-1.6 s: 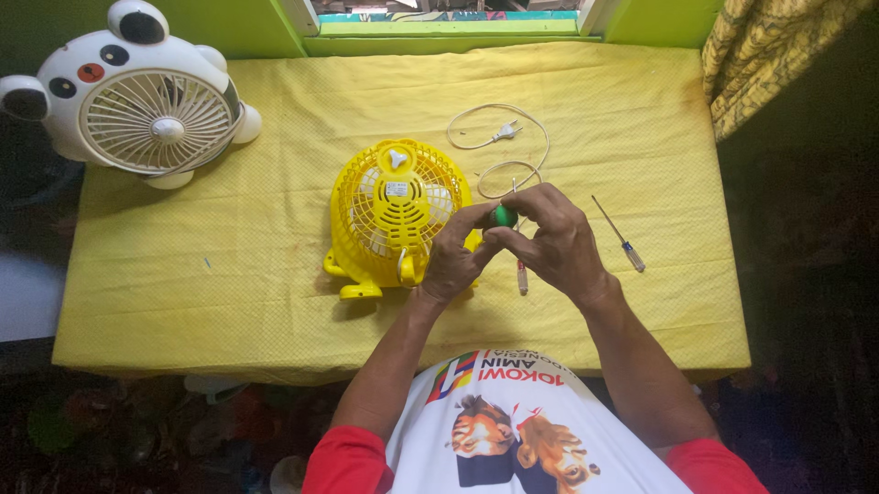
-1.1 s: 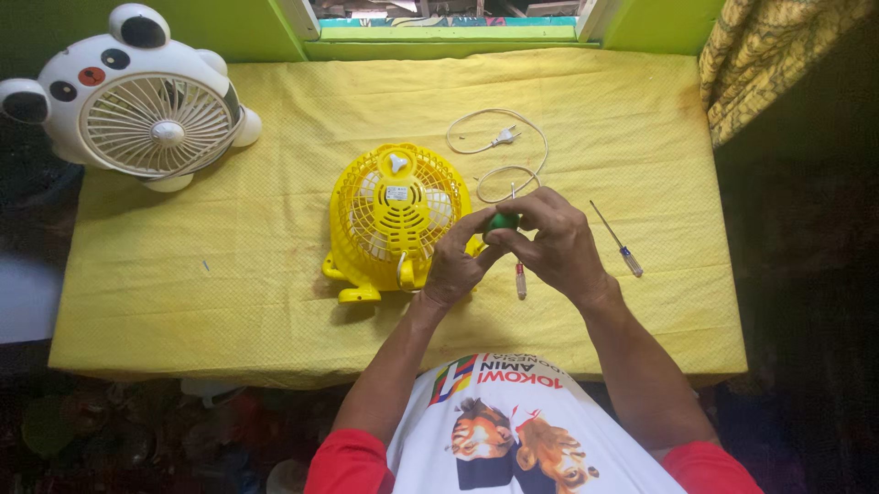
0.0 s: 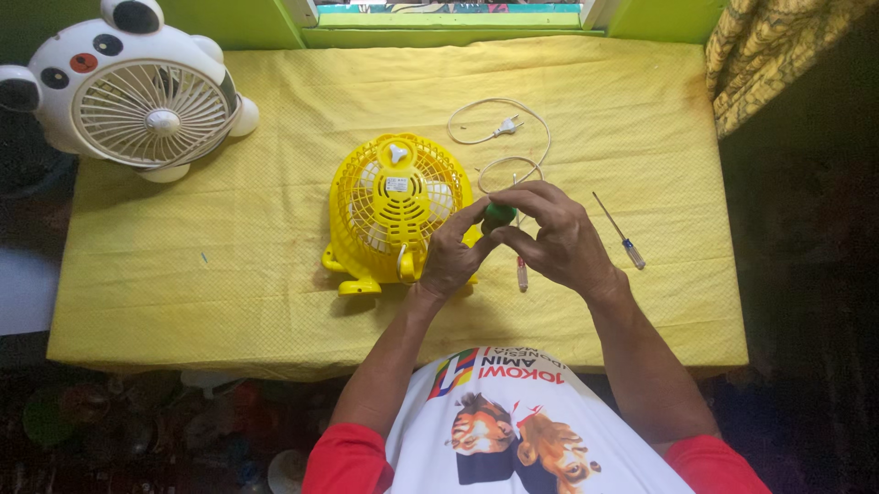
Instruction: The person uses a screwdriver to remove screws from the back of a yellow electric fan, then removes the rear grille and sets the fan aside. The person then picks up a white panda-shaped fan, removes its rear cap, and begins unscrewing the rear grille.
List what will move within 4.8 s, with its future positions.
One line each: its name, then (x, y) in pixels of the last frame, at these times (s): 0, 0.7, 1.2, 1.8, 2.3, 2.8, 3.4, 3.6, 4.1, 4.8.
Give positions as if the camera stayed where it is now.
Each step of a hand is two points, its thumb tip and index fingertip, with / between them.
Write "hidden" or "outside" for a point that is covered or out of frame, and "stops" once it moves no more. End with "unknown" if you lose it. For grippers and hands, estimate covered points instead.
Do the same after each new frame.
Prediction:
green-handled screwdriver: (497, 215) (559, 208) (539, 224) (528, 231) (529, 231) (530, 236) (535, 220) stops
left hand: (502, 235)/(488, 198) (457, 228)/(429, 179) (421, 241)/(441, 196) (435, 233)/(433, 181) (431, 234)/(442, 193) (473, 229)/(477, 210) (502, 210)/(486, 188) (496, 205)/(471, 181) stops
right hand: (496, 233)/(494, 197) (571, 184)/(591, 156) (559, 177)/(558, 166) (548, 187)/(548, 184) (539, 191)/(549, 184) (539, 208)/(557, 194) (509, 183)/(510, 177) (498, 178)/(500, 171) (479, 176)/(482, 171) (479, 173)/(481, 168)

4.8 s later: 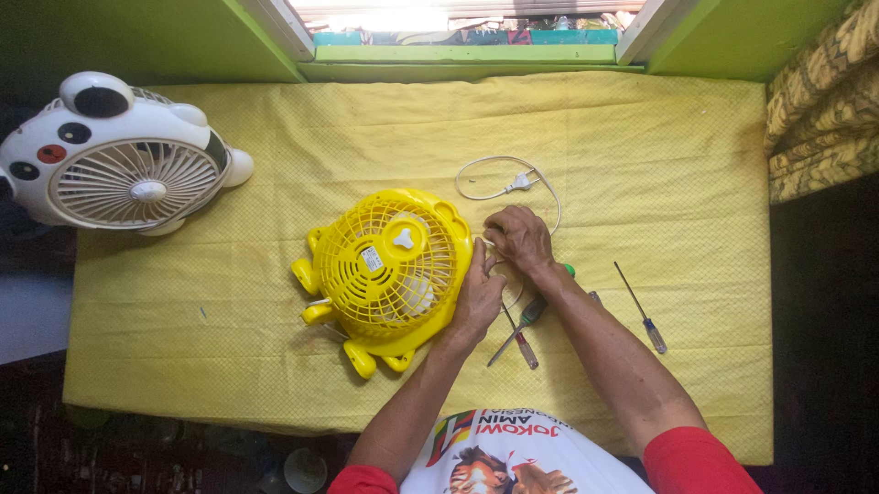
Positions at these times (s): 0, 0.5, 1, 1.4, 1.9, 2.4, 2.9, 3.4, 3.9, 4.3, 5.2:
small metal screw: (485, 231) (491, 251) (499, 274) (505, 295) (494, 309) (490, 308) (486, 308) (488, 306) (475, 298) (465, 302) hidden
left hand: (500, 282)/(477, 242) (502, 281)/(478, 241) (496, 297)/(478, 253) (496, 317)/(487, 277) (490, 313)/(477, 279) (486, 316)/(470, 280) (481, 315)/(470, 290) (456, 327)/(457, 301) stops
right hand: (487, 232)/(490, 226) (493, 225)/(495, 221) (517, 263)/(515, 256) (512, 298)/(508, 289) (502, 317)/(501, 308) (494, 324)/(496, 313) (489, 319)/(492, 316) (491, 314)/(494, 304) (477, 304)/(480, 296) (467, 304)/(469, 301) (468, 306)/(465, 306)

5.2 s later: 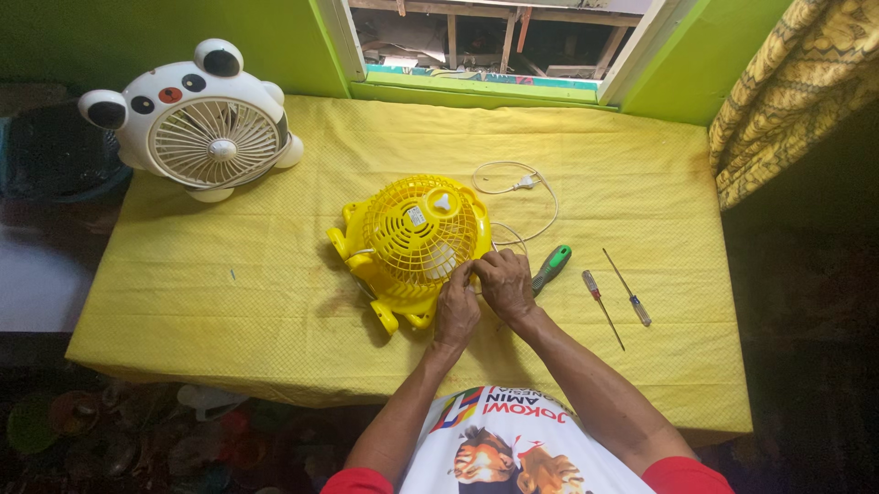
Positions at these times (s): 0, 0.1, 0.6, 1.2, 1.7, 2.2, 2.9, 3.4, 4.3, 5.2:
green-handled screwdriver: (543, 277) (543, 277) (543, 277) (549, 280) (555, 280) (565, 231) hidden (537, 148) (562, 175) (458, 233)
left hand: (470, 287)/(469, 262) (470, 287)/(469, 262) (470, 287)/(467, 262) (468, 287)/(467, 262) (472, 289)/(470, 266) (472, 288)/(471, 264) (474, 291)/(475, 271) (473, 291)/(475, 274) (471, 293)/(473, 271) (492, 268)/(488, 244)
right hand: (478, 267)/(475, 268) (480, 269)/(475, 270) (531, 257)/(528, 251) (543, 270)/(575, 248) (555, 263)/(578, 237) (553, 240)/(583, 200) (511, 250)/(530, 211) (507, 251)/(523, 214) (508, 258)/(515, 226) (494, 274)/(489, 239)

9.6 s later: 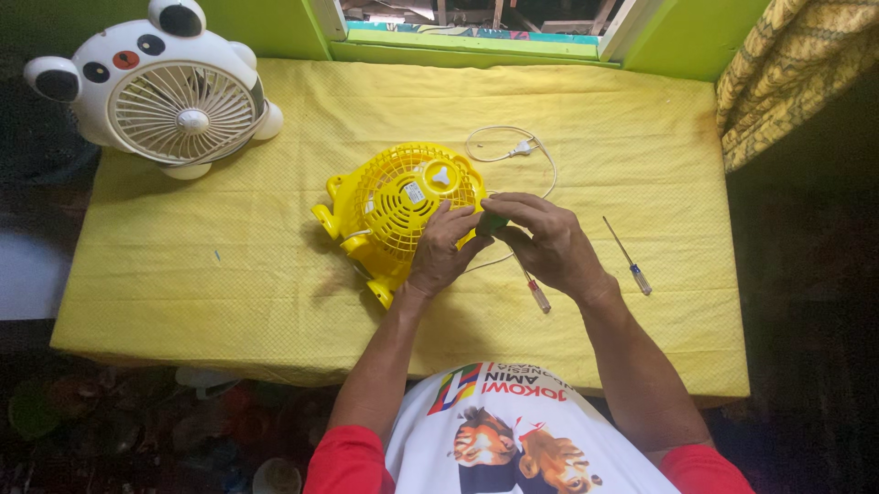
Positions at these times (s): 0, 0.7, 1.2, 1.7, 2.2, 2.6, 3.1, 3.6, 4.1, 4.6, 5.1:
yellow electric fan: (408, 215) (407, 217) (409, 217) (410, 218) (409, 219) (409, 218) (411, 218) (416, 213) (419, 213) (418, 198) (415, 191)
green-handled screwdriver: (490, 222) (491, 223) (494, 220) (491, 220) (491, 224) (492, 222) (495, 224) (581, 213) (575, 215) (546, 228) (531, 230)
left hand: (489, 242)/(485, 214) (489, 242)/(485, 217) (488, 239)/(485, 215) (492, 240)/(484, 213) (492, 242)/(486, 217) (486, 238)/(482, 213) (493, 244)/(487, 217) (471, 228)/(470, 206) (458, 238)/(448, 200) (413, 243)/(436, 209) (495, 237)/(499, 223)
right hand: (494, 232)/(486, 202) (492, 233)/(487, 201) (484, 246)/(492, 198) (481, 232)/(495, 201) (493, 235)/(489, 205) (493, 241)/(492, 199) (493, 236)/(495, 200) (602, 189)/(613, 163) (607, 189)/(612, 174) (574, 182)/(570, 177) (547, 189)/(553, 186)

